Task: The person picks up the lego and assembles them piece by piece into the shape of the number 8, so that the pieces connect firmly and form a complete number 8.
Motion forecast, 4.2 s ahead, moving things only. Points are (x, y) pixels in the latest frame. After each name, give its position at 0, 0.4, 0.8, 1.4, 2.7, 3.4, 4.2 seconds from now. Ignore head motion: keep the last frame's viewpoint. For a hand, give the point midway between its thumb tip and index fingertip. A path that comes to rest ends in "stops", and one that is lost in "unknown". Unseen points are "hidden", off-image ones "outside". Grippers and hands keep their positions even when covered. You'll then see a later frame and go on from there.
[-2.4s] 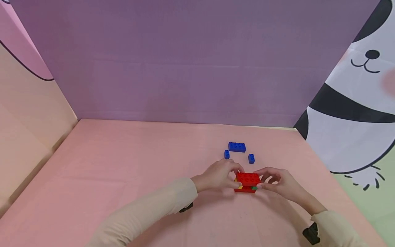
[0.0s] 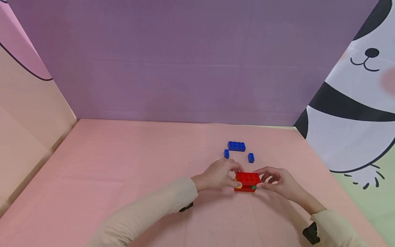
left hand: (248, 177) (248, 178) (248, 178) (248, 178) (248, 178) (241, 170) (233, 153)

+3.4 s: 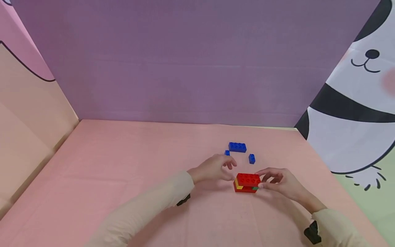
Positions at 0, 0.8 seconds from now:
left hand: (242, 171) (234, 154)

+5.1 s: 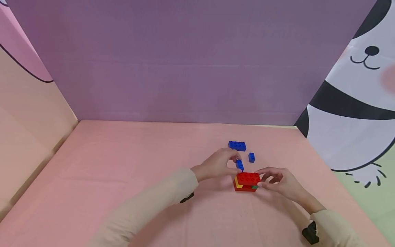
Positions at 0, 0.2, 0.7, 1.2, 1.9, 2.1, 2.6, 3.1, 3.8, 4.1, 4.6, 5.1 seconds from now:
small blue lego brick: (240, 165) (240, 164) (242, 170) (243, 174) stops
left hand: (247, 165) (247, 164) (249, 170) (250, 173) stops

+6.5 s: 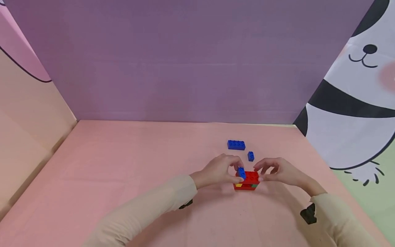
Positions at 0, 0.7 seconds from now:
right hand: (261, 171) (262, 157)

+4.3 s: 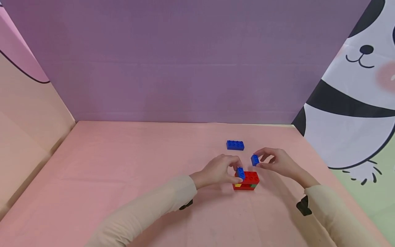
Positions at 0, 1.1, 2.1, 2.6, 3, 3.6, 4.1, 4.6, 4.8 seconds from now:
small blue lego brick: (255, 160) (257, 172) stops
right hand: (261, 159) (263, 170) stops

